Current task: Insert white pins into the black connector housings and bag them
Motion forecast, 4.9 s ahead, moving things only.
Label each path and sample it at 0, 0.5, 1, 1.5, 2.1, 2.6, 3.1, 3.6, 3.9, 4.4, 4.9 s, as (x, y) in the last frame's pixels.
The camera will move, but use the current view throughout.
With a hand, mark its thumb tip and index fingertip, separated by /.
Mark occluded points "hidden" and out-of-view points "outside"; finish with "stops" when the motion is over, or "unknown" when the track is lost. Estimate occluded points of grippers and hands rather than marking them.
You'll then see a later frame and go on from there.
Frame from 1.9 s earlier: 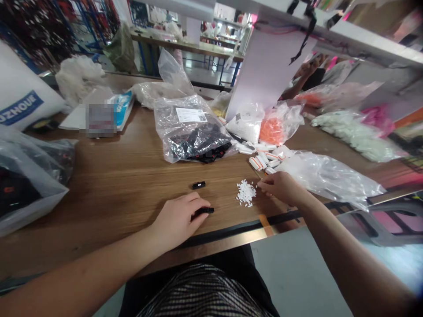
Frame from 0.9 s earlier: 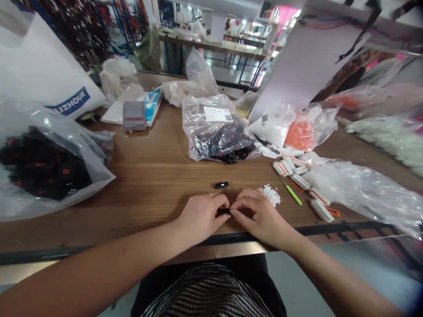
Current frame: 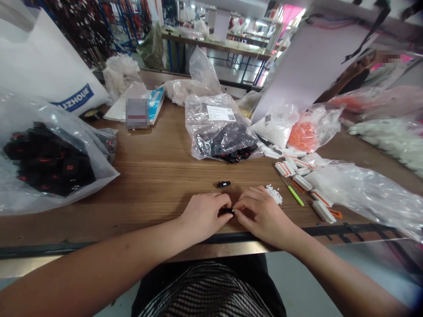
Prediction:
black connector housing: (227, 211) (227, 211) (226, 211) (234, 208) (235, 208) (233, 209) (229, 210) (228, 209) (229, 208) (231, 190) (219, 189)
left hand: (262, 214)/(258, 210) (261, 213)/(257, 210) (261, 213)/(258, 210) (259, 212)/(258, 209) (259, 213)/(257, 210) (259, 213)/(258, 210) (260, 213)/(256, 211) (260, 212)/(258, 210) (260, 210)/(258, 209) (263, 202)/(260, 205) (266, 208)/(263, 213)
right hand: (269, 207)/(270, 212) (267, 208)/(268, 214) (271, 213)/(267, 215) (303, 180)/(303, 188) (311, 182)/(314, 193) (286, 197)/(285, 202) (268, 208)/(272, 214) (270, 210)/(272, 219) (269, 210)/(268, 213) (263, 190)/(260, 191) (266, 160)/(265, 156)

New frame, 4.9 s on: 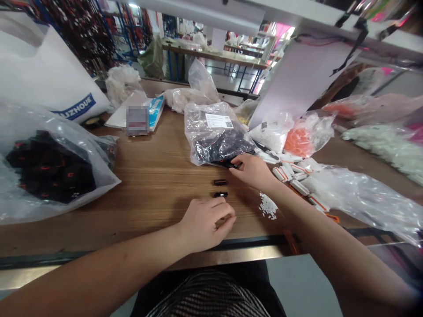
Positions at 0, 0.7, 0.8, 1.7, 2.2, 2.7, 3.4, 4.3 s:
black connector housing: (234, 166) hidden hidden hidden hidden hidden (235, 177) (229, 214)
left hand: (265, 214)/(262, 219) (245, 174)/(243, 181) (245, 174)/(243, 182) (245, 174)/(243, 182) (246, 174)/(243, 182) (246, 174)/(243, 183) (254, 189)/(253, 190) (256, 220)/(270, 214)
right hand: (265, 166)/(264, 162) (252, 178)/(249, 179) (252, 180)/(250, 179) (257, 185)/(251, 182) (258, 196)/(258, 191) (259, 181)/(257, 181) (271, 178)/(268, 175) (266, 223)/(260, 226)

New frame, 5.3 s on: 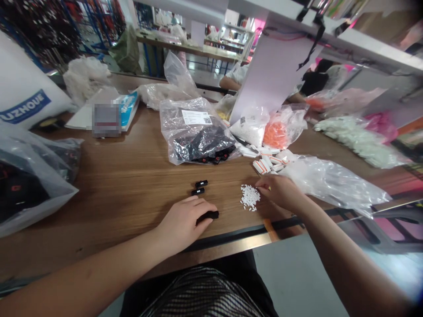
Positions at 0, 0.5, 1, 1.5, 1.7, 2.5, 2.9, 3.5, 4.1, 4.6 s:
left hand: (240, 217)/(247, 211) (240, 218)/(247, 212) (239, 216)/(243, 213) (239, 216)/(240, 215) stops

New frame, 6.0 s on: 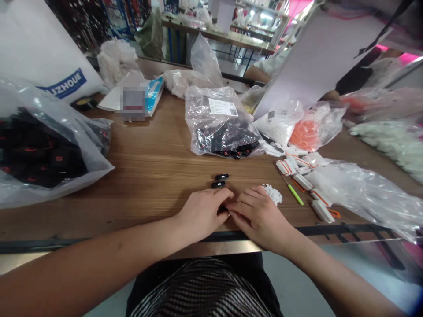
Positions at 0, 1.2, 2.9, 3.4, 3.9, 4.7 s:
black connector housing: (223, 208) (226, 210) (228, 178) stops
right hand: (265, 209)/(259, 210) (268, 206)/(263, 209) (276, 172)/(271, 165) (289, 167)/(287, 164) (288, 178)/(285, 176) (282, 198)/(279, 198)

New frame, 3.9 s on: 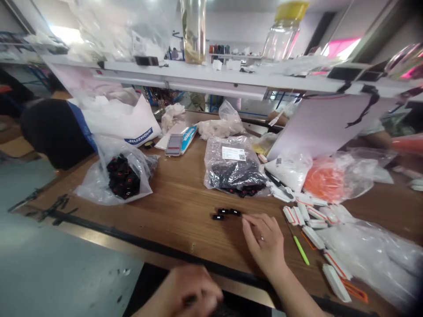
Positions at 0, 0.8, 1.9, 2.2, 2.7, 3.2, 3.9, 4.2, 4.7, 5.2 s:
black connector housing: hidden hidden hidden hidden hidden hidden hidden hidden (241, 188) (221, 235)
left hand: (230, 290)/(242, 281) (209, 229)/(210, 227) (210, 231)/(210, 229) (213, 238)/(215, 233) (213, 252)/(221, 242) (216, 257)/(225, 250) (218, 254)/(225, 248) (218, 254)/(225, 248) (218, 253)/(223, 250) (241, 251)/(251, 236)
right hand: (278, 222)/(275, 218) (266, 237)/(262, 236) (267, 230)/(263, 230) (276, 218)/(274, 217) (288, 213)/(286, 211) (293, 212)/(291, 211) (279, 195)/(273, 191) (278, 192)/(274, 190) (278, 194)/(272, 190) (250, 255)/(245, 246)

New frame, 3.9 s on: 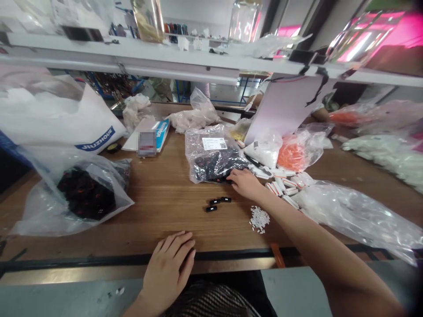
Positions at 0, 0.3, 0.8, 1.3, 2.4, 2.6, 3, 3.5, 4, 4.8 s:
black connector housing: hidden hidden (229, 181) (219, 233) (216, 237) (216, 237) (217, 236) (215, 241) (213, 246) (213, 248)
left hand: (220, 252)/(226, 243) (219, 252)/(225, 244) (220, 251)/(224, 247) (242, 241)/(249, 225) (246, 240)/(249, 237) (245, 240)/(249, 237) (245, 240)/(249, 237) (244, 242)/(245, 238) stops
right hand: (266, 179)/(259, 177) (264, 177)/(260, 176) (265, 179)/(258, 176) (251, 241)/(244, 235) (304, 218)/(299, 218) (312, 220)/(308, 220) (308, 222)/(307, 226) (259, 234)/(256, 236) (252, 237)/(247, 240) (253, 244)/(245, 240)

